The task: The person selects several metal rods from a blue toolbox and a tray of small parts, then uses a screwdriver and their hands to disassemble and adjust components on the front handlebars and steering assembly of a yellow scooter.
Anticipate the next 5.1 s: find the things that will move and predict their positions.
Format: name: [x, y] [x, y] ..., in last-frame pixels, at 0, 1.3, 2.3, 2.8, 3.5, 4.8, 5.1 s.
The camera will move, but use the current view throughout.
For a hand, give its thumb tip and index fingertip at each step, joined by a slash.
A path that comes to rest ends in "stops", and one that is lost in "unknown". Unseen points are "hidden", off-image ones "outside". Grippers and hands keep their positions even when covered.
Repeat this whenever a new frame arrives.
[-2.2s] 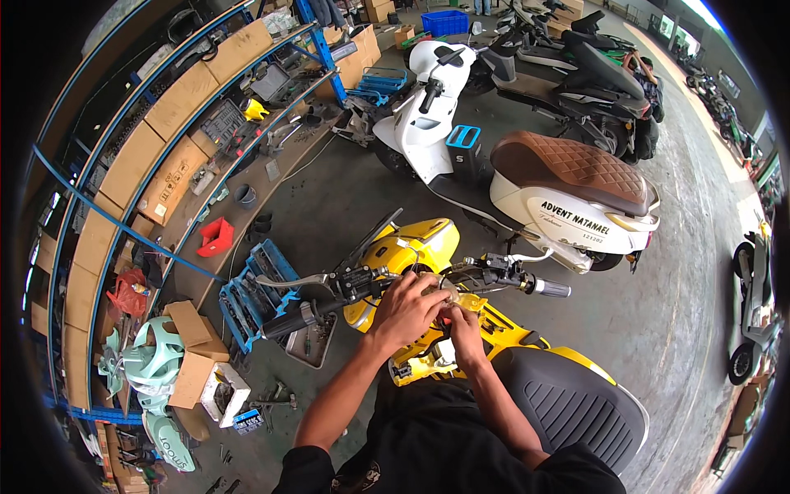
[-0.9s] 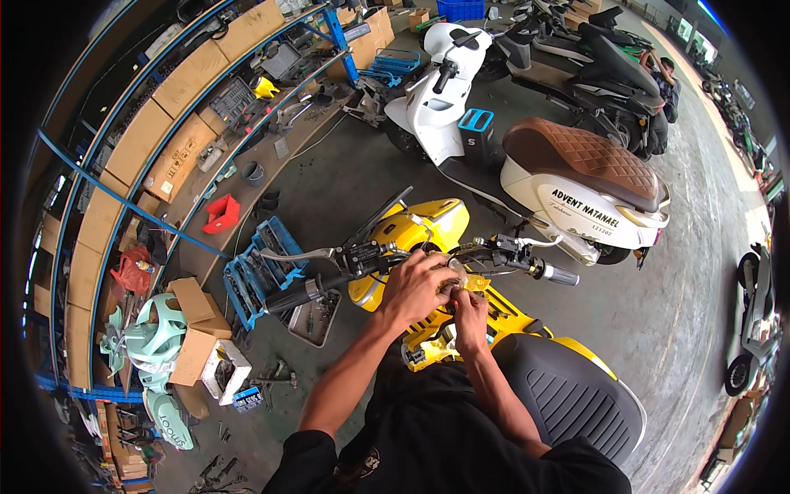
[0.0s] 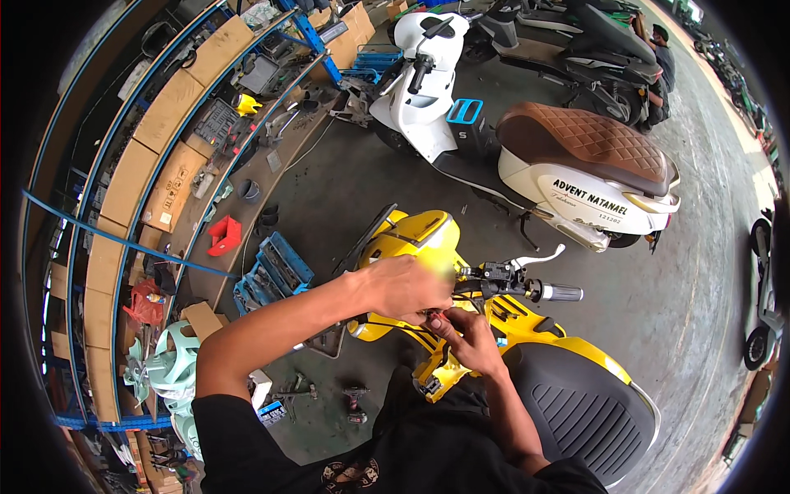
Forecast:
plastic-wrapped wiring connector bundle: [437, 314] [434, 320] [444, 310] [444, 305] [441, 314] [451, 309] [450, 305]
right hand: [433, 324]/[435, 319] [424, 340]/[435, 329] [461, 316]/[464, 321] [436, 325]/[440, 316] [438, 324]/[439, 314] [436, 332]/[443, 329] [436, 329]/[444, 329]

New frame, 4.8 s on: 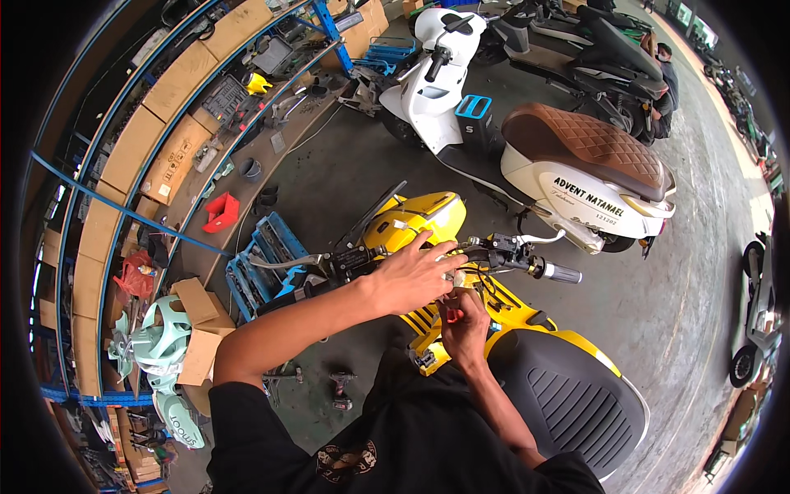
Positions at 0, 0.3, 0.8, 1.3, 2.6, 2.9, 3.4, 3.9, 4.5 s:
plastic-wrapped wiring connector bundle: [453, 285] [453, 281] [447, 282] [441, 274] [446, 270] [437, 272] [434, 275] [440, 268] [438, 268]
left hand: [434, 290]/[441, 283] [436, 288]/[440, 281] [429, 289]/[449, 273] [416, 274]/[433, 264] [387, 358]/[392, 343] [387, 348]/[391, 333] [402, 349]/[408, 335] [446, 308]/[456, 290] [434, 311]/[447, 294]
right hand: [439, 304]/[447, 300] [439, 300]/[448, 301] [441, 287]/[436, 293] [450, 305]/[447, 310] [472, 307]/[468, 300] [448, 309]/[451, 306] [429, 317]/[452, 302] [462, 312]/[461, 301] [455, 316]/[453, 304]

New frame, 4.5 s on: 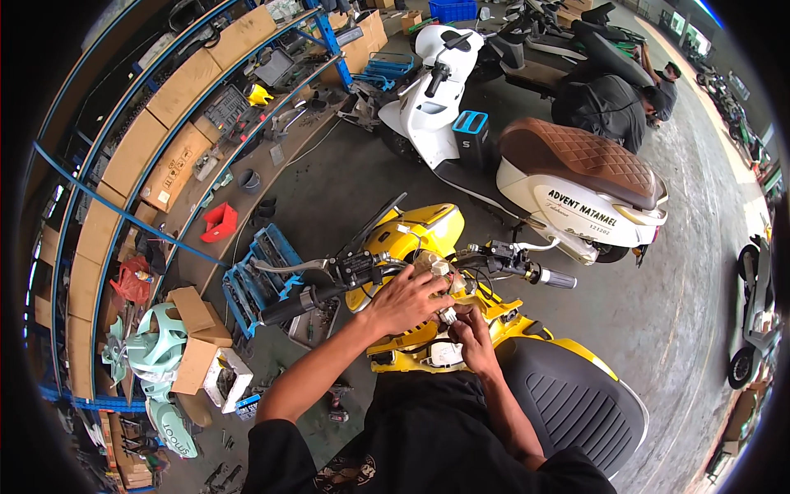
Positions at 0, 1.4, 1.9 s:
right hand: [456, 322]/[453, 311] [457, 319]/[453, 322] [453, 322]/[447, 329]

